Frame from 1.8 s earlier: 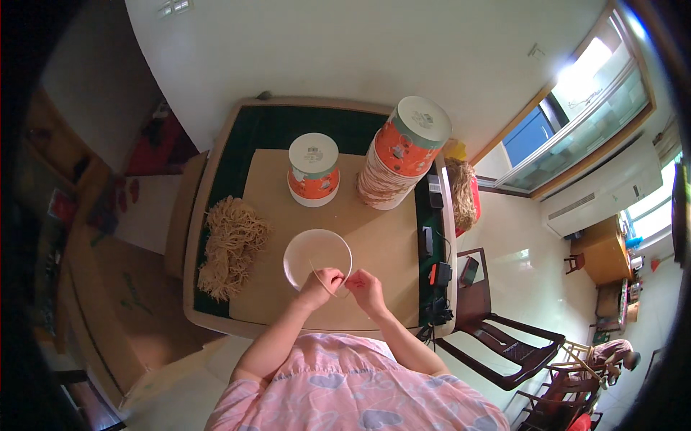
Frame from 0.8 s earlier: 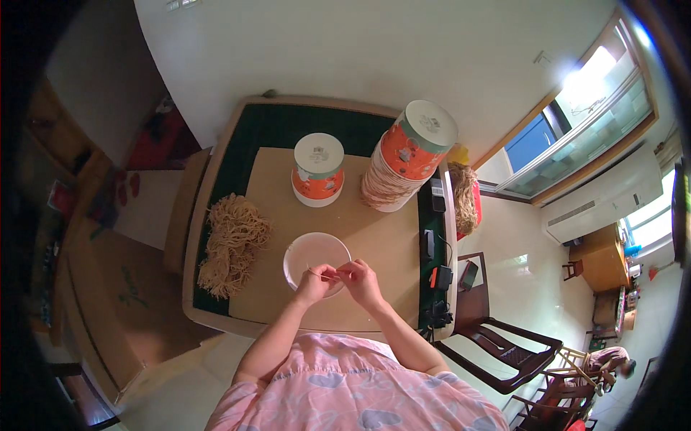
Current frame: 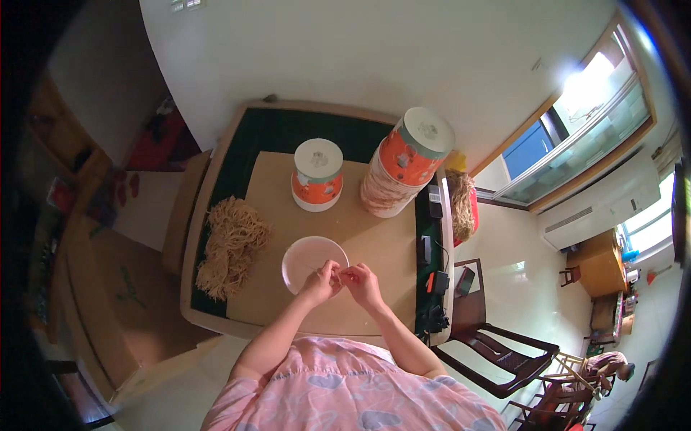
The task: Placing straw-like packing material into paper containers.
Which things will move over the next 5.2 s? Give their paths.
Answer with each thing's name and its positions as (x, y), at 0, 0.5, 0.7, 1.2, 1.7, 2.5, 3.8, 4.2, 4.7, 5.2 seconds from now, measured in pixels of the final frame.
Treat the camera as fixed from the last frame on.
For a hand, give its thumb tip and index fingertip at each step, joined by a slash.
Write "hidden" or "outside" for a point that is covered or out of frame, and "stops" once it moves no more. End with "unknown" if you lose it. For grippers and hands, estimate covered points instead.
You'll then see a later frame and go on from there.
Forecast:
piece of tan twine: (338, 277) (338, 276) (337, 274) (336, 278) (334, 270) (331, 275) (327, 275) stops
left hand: (341, 282)/(335, 270) (340, 282)/(336, 274) (334, 282)/(334, 280) (334, 283)/(332, 283) (332, 279)/(328, 278) (328, 271)/(331, 274) (320, 275)/(320, 275) stops

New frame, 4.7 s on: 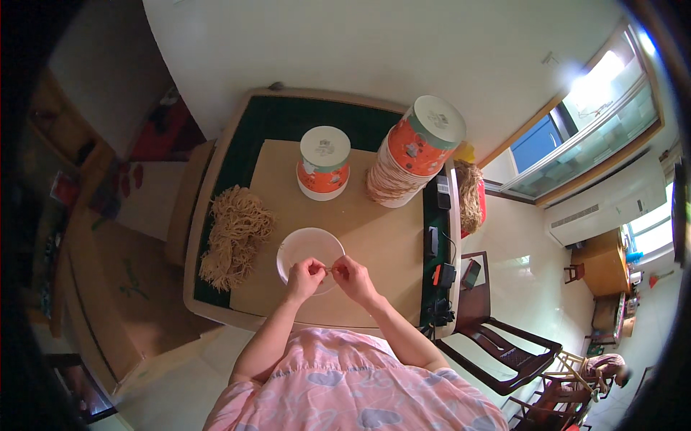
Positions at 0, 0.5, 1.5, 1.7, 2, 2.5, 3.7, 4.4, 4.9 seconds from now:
orange paper bucket with white interior: (310, 258) (313, 260) (315, 262) (314, 262) (314, 262) (314, 262) (329, 281) (318, 278) (325, 285)
piece of tan twine: (328, 269) (329, 269) (331, 270) (331, 270) (328, 270) (330, 270) (346, 272) (344, 268) hidden
left hand: (321, 269)/(322, 268) (323, 270)/(324, 270) (328, 270)/(330, 266) (330, 270)/(330, 269) (327, 270)/(327, 271) (325, 267)/(326, 271) (339, 273)/(335, 274) (326, 274)/(327, 270) (301, 255)/(303, 260)
right hand: (336, 270)/(337, 268) (336, 273)/(335, 269) (339, 272)/(339, 269) (340, 272)/(339, 269) (338, 272)/(338, 270) (340, 272)/(340, 270) (353, 275)/(354, 272) (357, 267)/(358, 264) (349, 257)/(348, 258)

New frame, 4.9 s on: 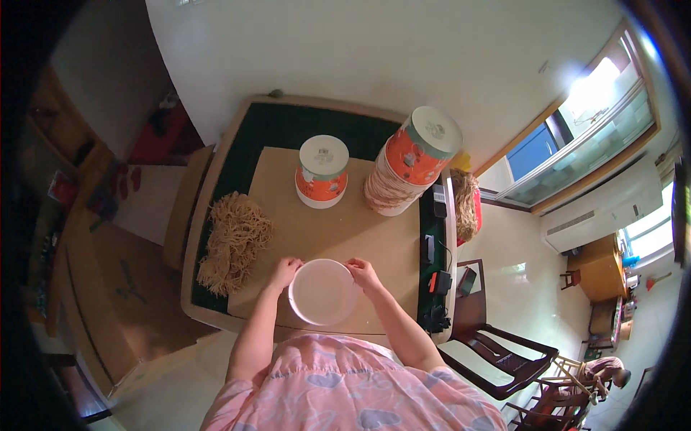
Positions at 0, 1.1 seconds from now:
orange paper bucket with white interior: (323, 291) (360, 260)
left hand: (299, 261)/(301, 267) (341, 222)/(339, 216)
right hand: (347, 264)/(346, 265) (398, 253)/(397, 250)

